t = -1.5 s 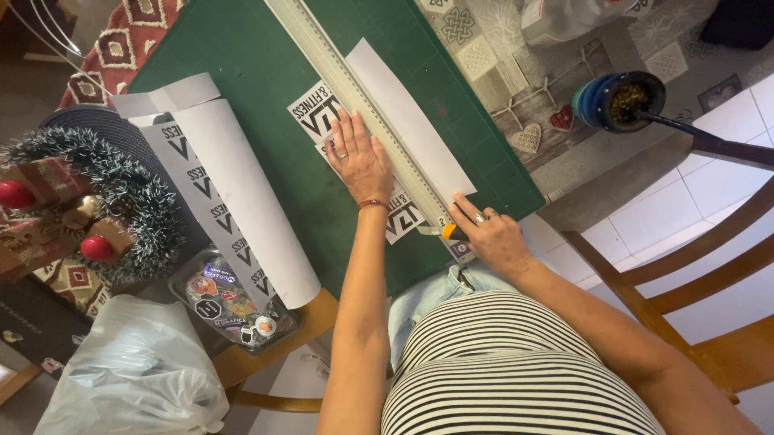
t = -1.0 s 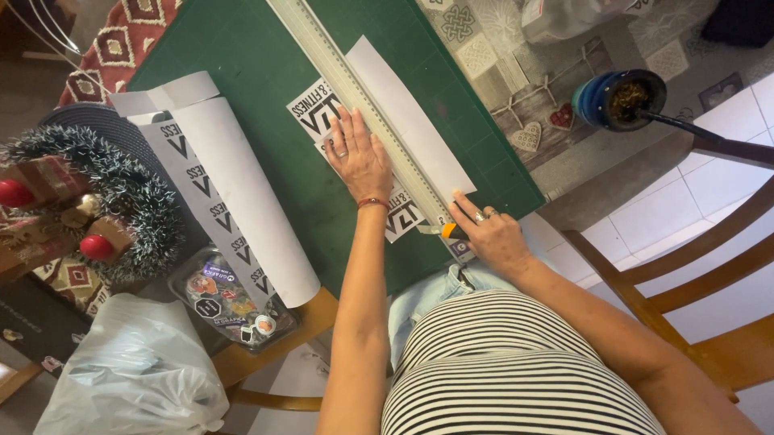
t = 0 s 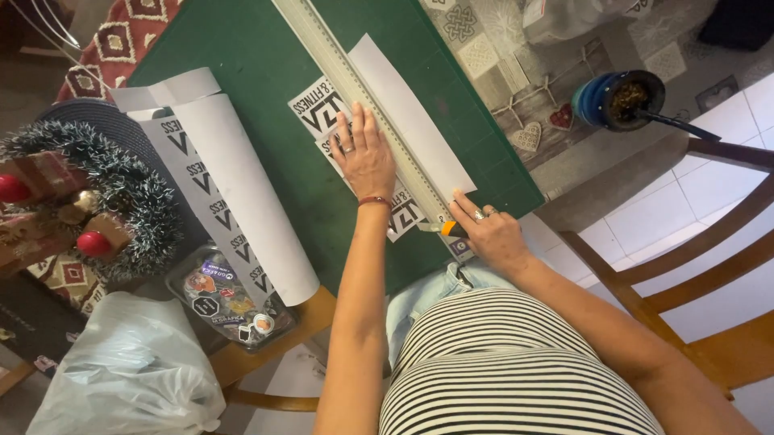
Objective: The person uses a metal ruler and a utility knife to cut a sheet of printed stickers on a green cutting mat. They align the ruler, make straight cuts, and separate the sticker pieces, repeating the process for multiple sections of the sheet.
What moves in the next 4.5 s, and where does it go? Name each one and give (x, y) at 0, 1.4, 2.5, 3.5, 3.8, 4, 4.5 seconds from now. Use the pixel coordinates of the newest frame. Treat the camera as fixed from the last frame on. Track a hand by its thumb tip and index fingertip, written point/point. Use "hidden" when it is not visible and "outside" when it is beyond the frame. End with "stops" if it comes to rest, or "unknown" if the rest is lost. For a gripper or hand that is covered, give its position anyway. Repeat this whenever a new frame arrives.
long metal ruler: (370, 121) (370, 124) (364, 116) (353, 117) (353, 118) (352, 119) (362, 117)
orange and black utility knife: (455, 228) (454, 230) (455, 177) (367, 89) (370, 97) (375, 105) (407, 149)
left hand: (380, 130)/(368, 108) (416, 189)/(375, 113) (414, 190)/(375, 113) (379, 145)/(369, 109) stops
right hand: (472, 236)/(451, 204) (470, 239)/(449, 206) (438, 196)/(441, 171) (376, 114)/(365, 75) (379, 120)/(369, 83) (384, 128)/(374, 91) (413, 170)/(405, 136)

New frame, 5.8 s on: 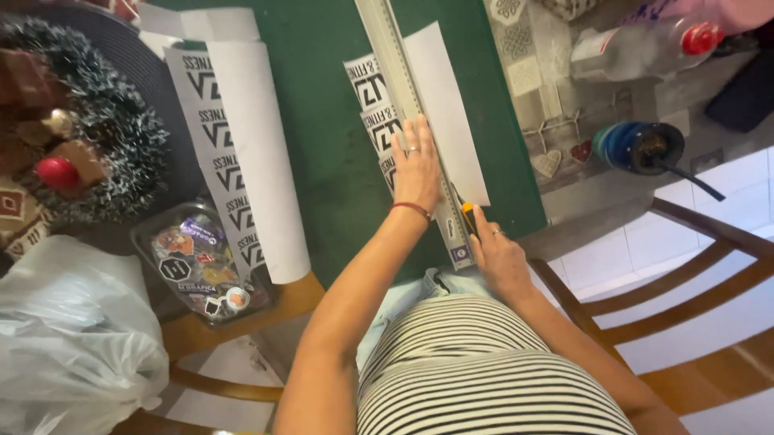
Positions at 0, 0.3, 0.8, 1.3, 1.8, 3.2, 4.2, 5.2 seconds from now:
long metal ruler: (414, 118) (417, 124) (415, 123) (415, 122) (410, 98) (452, 104) stops
orange and black utility knife: (472, 220) (470, 223) (470, 232) (487, 256) (492, 149) (424, 94) (485, 120) (481, 133)
black and white logo sticker: (381, 127) (381, 127) (381, 127) (381, 127) (381, 127) (381, 127) (380, 171) (384, 170)
left hand: (436, 169)/(431, 130) (436, 163)/(431, 130) (445, 201)/(430, 134) (447, 209)/(432, 133) (449, 210)/(431, 133) (395, 215)/(373, 189) (371, 176)/(348, 153) (490, 332)/(483, 329)
right hand: (474, 240)/(476, 208) (473, 241)/(474, 210) (473, 251)/(475, 222) (494, 274)/(489, 240) (484, 157)/(491, 138) (417, 104)/(430, 103) (481, 119)/(490, 117) (474, 74)/(462, 74)

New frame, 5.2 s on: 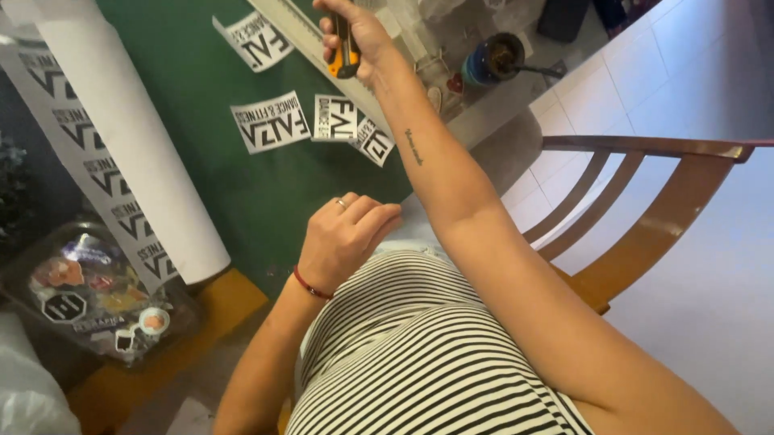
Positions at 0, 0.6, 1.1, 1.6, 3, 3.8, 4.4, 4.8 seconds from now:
long metal ruler: (333, 66) (333, 66) (333, 66) (333, 66) (333, 66) (333, 66) (332, 55) (322, 45)
orange and black utility knife: (343, 46) (355, 50) (365, 54) (343, 27) hidden (364, 32) stops
black and white logo sticker: (255, 41) (255, 41) (255, 41) (255, 41) (258, 50) (273, 137) (253, 112) (257, 117)
black and white logo sticker: (271, 123) (271, 123) (271, 123) (271, 123) (271, 123) (228, 132) (232, 149) (232, 149)
black and white logo sticker: (335, 118) (335, 118) (335, 118) (335, 118) (335, 118) (335, 118) (335, 118) (336, 134)
left hand: (399, 211)/(393, 212) (523, 270)/(503, 262) (335, 280)/(345, 274) (342, 318)/(327, 310) (268, 146)/(237, 139) (238, 130)/(222, 115) (290, 144)/(285, 121) (319, 157)/(325, 155)

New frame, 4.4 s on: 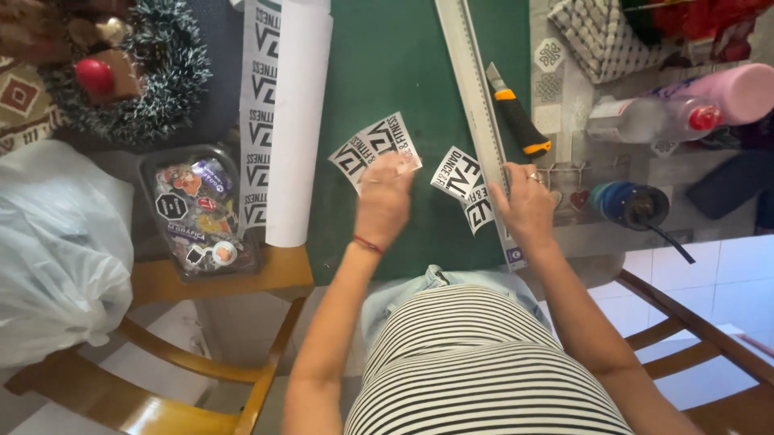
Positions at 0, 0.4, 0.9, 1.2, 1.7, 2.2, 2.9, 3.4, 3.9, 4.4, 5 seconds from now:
long metal ruler: (479, 118) (481, 118) (481, 118) (481, 118) (467, 121) (466, 119) (466, 119) (473, 116) (469, 120) (435, 115) (429, 116)
black and white logo sticker: (456, 173) (451, 203) (364, 178) (360, 175) (339, 177) (339, 177) (352, 165) (346, 156) stops
black and white logo sticker: (478, 210) (478, 210) (478, 210) (478, 210) (448, 206) (369, 173) (402, 137) (413, 120) (423, 97) (408, 83) (412, 107)
left hand: (404, 181)/(413, 162) (423, 208)/(429, 210) (331, 201)/(332, 181) (363, 203)/(363, 185) (355, 210)/(356, 195) (349, 207)/(351, 194) (373, 198)/(378, 183) (413, 153)/(413, 119) (424, 132)/(427, 86) (413, 114)/(415, 78) (400, 125)/(406, 80)
right hand: (492, 188)/(507, 170) (478, 188)/(468, 154) (389, 191)/(388, 174) (478, 185)/(450, 175) (454, 191)/(447, 189) (384, 146)/(374, 130) (414, 104)/(412, 99) (463, 188)/(492, 144) (465, 195)/(490, 147) (431, 195)/(451, 153) (447, 200)/(449, 168)

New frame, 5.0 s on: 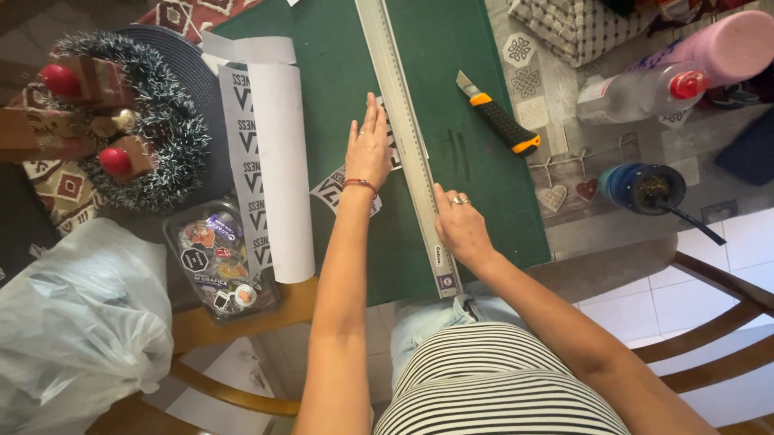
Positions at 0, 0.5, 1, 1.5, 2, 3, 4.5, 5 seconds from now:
black and white logo sticker: (389, 133) (383, 121) (376, 107) stops
left hand: (386, 151)/(381, 108) (392, 145)/(382, 108) (413, 154)/(399, 106) (414, 154)/(399, 106) unknown

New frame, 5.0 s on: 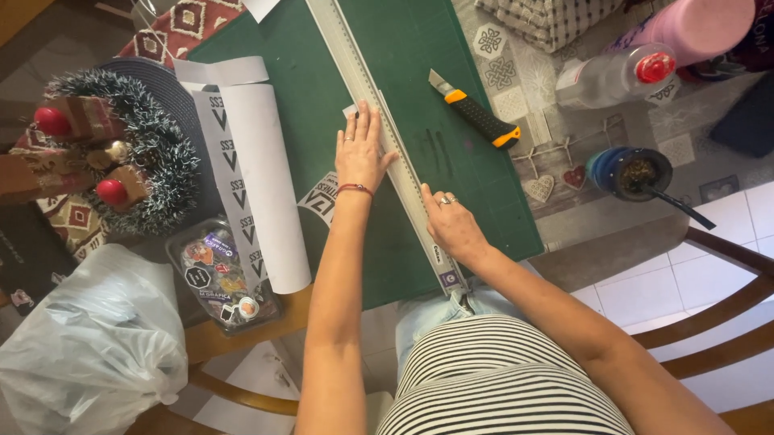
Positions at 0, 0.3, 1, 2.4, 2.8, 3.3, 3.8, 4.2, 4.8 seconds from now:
orange and black utility knife: (474, 112) (474, 112) (400, 108) (408, 164) (421, 190) (473, 136) (495, 144) stops
thin white paper sliver: hidden hidden hidden (396, 105) (396, 105) (396, 105) (413, 88) (438, 78) (438, 78)
right hand: (434, 215)/(424, 186) (457, 170)/(450, 142) (415, 128)/(407, 98) (428, 189)/(417, 161) (443, 215)/(431, 186) (493, 158)/(476, 127) (435, 122)/(410, 104) (438, 139)/(429, 109) (437, 231)/(449, 237)

